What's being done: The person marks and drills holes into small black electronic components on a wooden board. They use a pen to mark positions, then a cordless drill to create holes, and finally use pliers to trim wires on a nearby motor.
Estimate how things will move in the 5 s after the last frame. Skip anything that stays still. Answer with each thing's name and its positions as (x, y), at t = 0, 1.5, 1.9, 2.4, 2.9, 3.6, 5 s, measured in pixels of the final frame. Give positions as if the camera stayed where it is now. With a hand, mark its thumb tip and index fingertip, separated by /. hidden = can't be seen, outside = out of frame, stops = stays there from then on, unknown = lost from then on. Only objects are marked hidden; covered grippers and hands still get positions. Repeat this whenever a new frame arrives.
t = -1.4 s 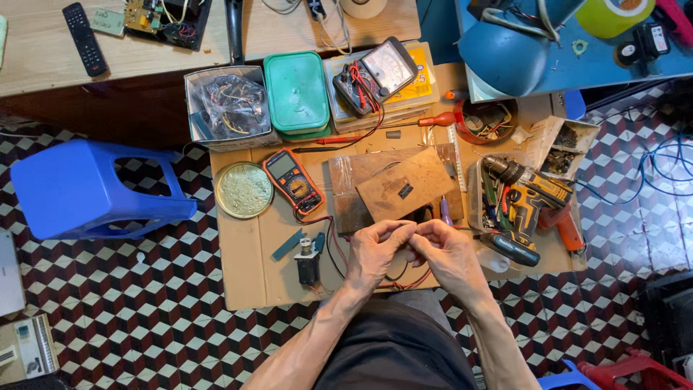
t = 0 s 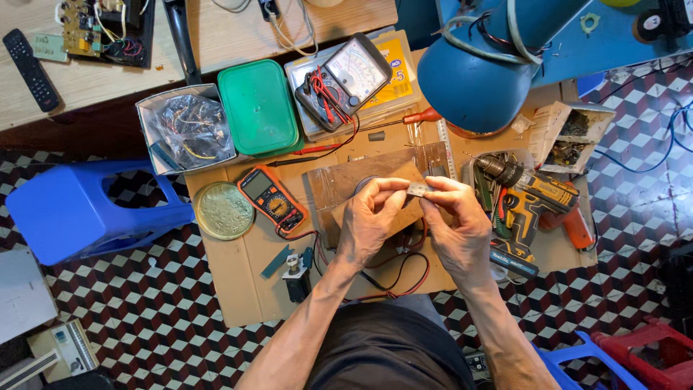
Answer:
black motor with white plastic end: (296, 278) (296, 278) (296, 278) (296, 278) (296, 278) (295, 280) (361, 304)
small thin grey plate: (418, 190) (416, 195) (421, 197) (440, 200) (443, 210) (433, 251) hidden
left hand: (402, 192)/(405, 183) (399, 197)/(397, 185) (352, 211)/(358, 212) (298, 218)/(298, 218) (261, 230)/(258, 229) (320, 275)/(296, 265) (355, 232)/(394, 240)
right hand: (423, 203)/(429, 192) (424, 206)/(428, 182) (429, 205)/(428, 195) (451, 197)/(449, 185) (451, 204)/(451, 194) (443, 243)/(438, 233) (404, 237)/(395, 224)

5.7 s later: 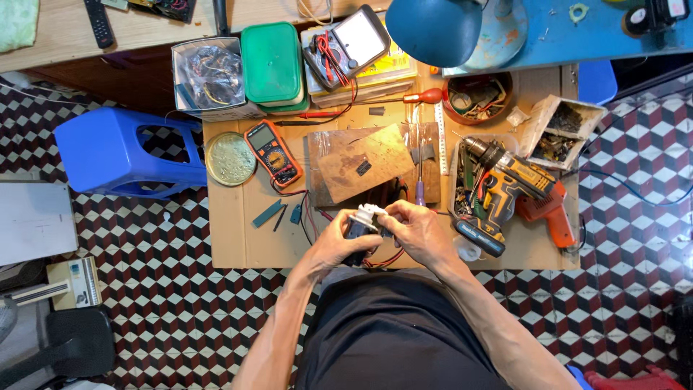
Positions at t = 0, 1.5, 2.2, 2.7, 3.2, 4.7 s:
black motor with white plastic end: (362, 224) (374, 165) (364, 172) (372, 173) (370, 166) (359, 169)
small thin grey plate: hidden (411, 178) (395, 179) hidden hidden hidden
left hand: (375, 236)/(367, 219) (379, 183)/(382, 155) (371, 192)/(375, 159) (374, 195)/(374, 153) (379, 174)/(375, 151) (342, 180)/(345, 157)
right hand: (382, 219)/(382, 219) (420, 173)/(421, 166) (407, 175)/(411, 171) (413, 172)/(416, 164) (402, 179)/(409, 165) (378, 203)/(389, 206)

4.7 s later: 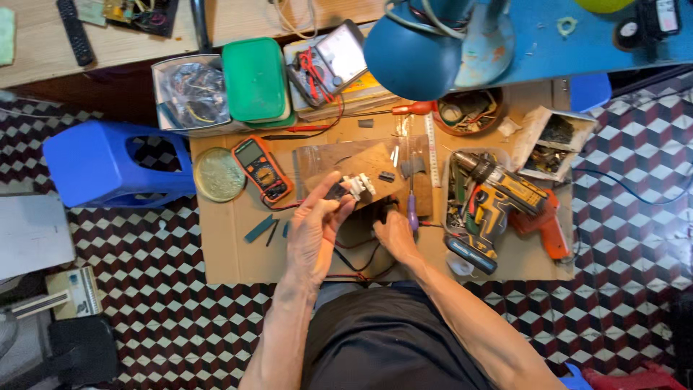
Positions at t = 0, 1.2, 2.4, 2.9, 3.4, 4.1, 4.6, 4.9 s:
black motor with white plastic end: (348, 190) (325, 193) stops
small thin grey plate: hidden (408, 149) (410, 152) (413, 157) (409, 161) stops
red-handled scissors: hidden (447, 225) (429, 201) (432, 205) (433, 202) (436, 203) stops
left hand: (331, 200)/(334, 175) (401, 149)/(402, 142) (404, 155)/(405, 145) (405, 159)/(409, 149) (404, 160)/(398, 139) stops
right hand: (371, 214)/(383, 216) (425, 228)/(429, 236) (414, 208)/(418, 226) (417, 212)/(414, 227) (422, 213)/(418, 215) (425, 217)/(428, 225) (426, 216)/(428, 230) (430, 219)/(424, 224)

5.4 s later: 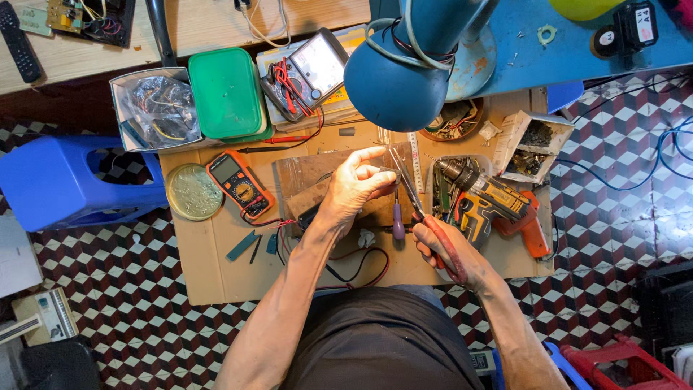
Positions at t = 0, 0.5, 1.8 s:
left hand: (390, 175)/(382, 151) (389, 175)/(383, 152) (374, 164)/(380, 156)
right hand: (416, 227)/(410, 228) (421, 229)/(417, 235) (402, 221)/(407, 232)

